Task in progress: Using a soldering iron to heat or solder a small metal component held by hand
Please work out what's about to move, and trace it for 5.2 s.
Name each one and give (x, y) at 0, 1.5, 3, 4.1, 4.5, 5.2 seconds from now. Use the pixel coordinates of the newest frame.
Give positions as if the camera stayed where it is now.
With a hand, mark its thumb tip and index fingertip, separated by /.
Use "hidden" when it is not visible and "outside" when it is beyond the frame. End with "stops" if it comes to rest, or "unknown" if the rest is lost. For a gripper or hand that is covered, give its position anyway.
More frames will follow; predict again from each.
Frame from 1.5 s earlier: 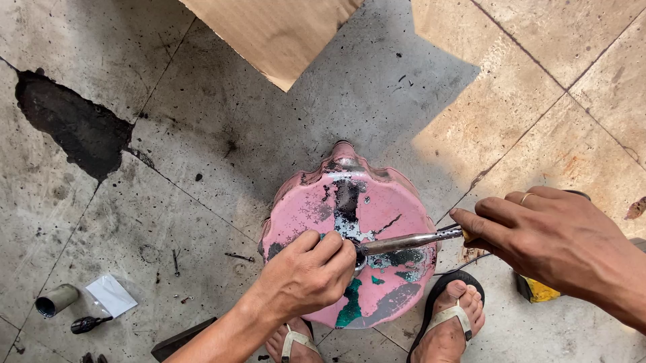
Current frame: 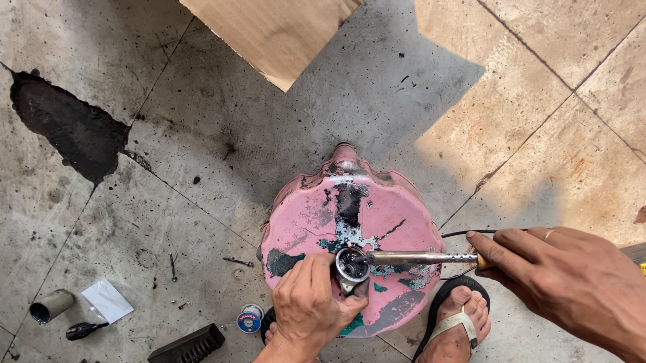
soldering iron with yellow handle: (454, 258) (466, 275) (467, 274) (465, 278) (466, 260) (467, 257)
round metal component with black core: (351, 268) (353, 270) (356, 269) (355, 273) (355, 250) (357, 245)
left hand: (365, 277)/(333, 257) (363, 274)/(335, 270) (364, 274)/(335, 272) (362, 282)/(338, 267) (363, 261)/(340, 236) (366, 253)/(345, 229)
right hand: (495, 276)/(476, 231) (505, 297)/(489, 256) (508, 295)/(486, 248) (504, 302)/(484, 253) (509, 292)/(493, 241) (504, 284)/(494, 239)

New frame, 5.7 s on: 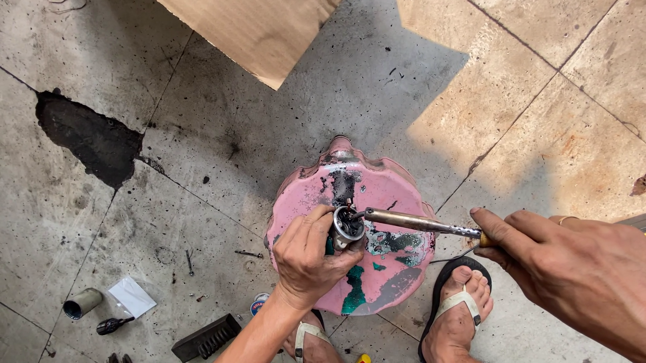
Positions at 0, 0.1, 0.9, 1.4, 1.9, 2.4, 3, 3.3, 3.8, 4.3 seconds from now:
right hand: (495, 253)/(486, 211) (494, 253)/(484, 211) (500, 252)/(483, 209) (497, 252)/(486, 208) (504, 252)/(483, 208) (507, 253)/(483, 208) (508, 254)/(483, 209) (508, 251)/(481, 208) (496, 253)/(480, 212) (492, 252)/(485, 210)

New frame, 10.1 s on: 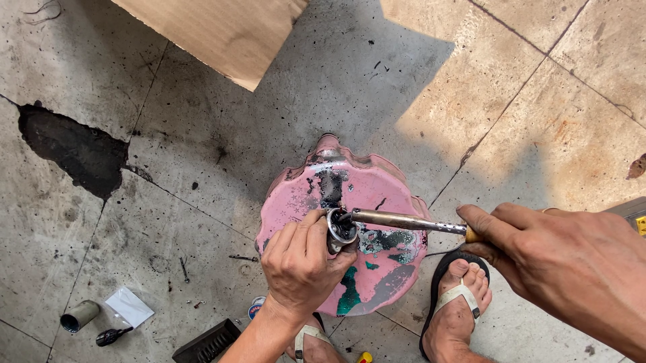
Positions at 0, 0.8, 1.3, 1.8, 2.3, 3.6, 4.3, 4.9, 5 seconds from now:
soldering iron with yellow handle: (447, 228) (446, 226) (446, 227) (446, 232) (446, 233) (444, 230) (439, 259) (437, 268) (437, 269)
round metal component with black core: (341, 229) (341, 229) (340, 230) (341, 229) (341, 229) (341, 230) (339, 248) (343, 255) (342, 255)
left hand: (343, 232)/(326, 218) (344, 233)/(324, 217) (343, 234)/(324, 216) (345, 233)/(325, 218) (343, 232)/(323, 217) (341, 232)/(324, 218) (342, 257)/(325, 233) (347, 268)/(333, 240) (344, 270)/(331, 242)
right hand: (480, 250)/(479, 208) (482, 248)/(477, 206) (483, 248)/(474, 206) (483, 256)/(473, 212) (483, 255)/(475, 216) (494, 253)/(473, 204) (495, 292)/(467, 241) (482, 299)/(463, 252) (486, 303)/(460, 256)

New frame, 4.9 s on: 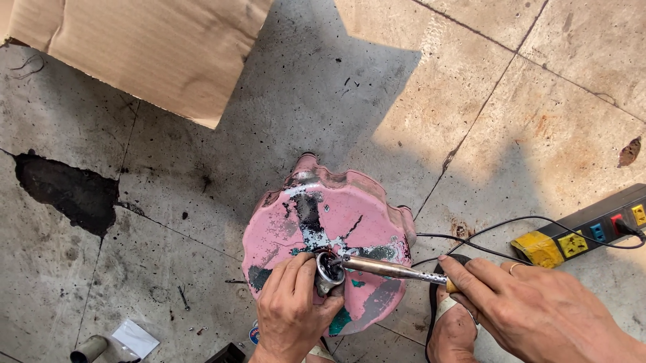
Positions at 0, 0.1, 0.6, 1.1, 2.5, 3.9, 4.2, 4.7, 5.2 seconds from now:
right hand: (474, 306)/(452, 259) (479, 310)/(449, 263) (481, 299)/(446, 254) (472, 291)/(432, 254) (473, 299)/(435, 261) (474, 307)/(438, 263) (477, 305)/(439, 260) (472, 306)/(438, 260) (478, 305)/(444, 259)

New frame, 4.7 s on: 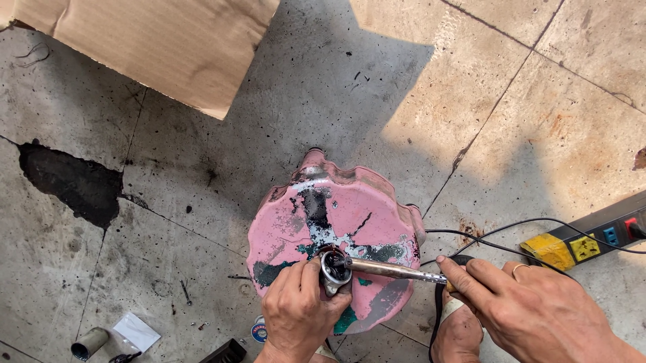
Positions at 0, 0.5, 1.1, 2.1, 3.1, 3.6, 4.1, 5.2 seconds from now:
right hand: (482, 306)/(448, 259) (488, 305)/(454, 258) (488, 306)/(452, 260) (493, 305)/(456, 259) (486, 305)/(459, 255) stops

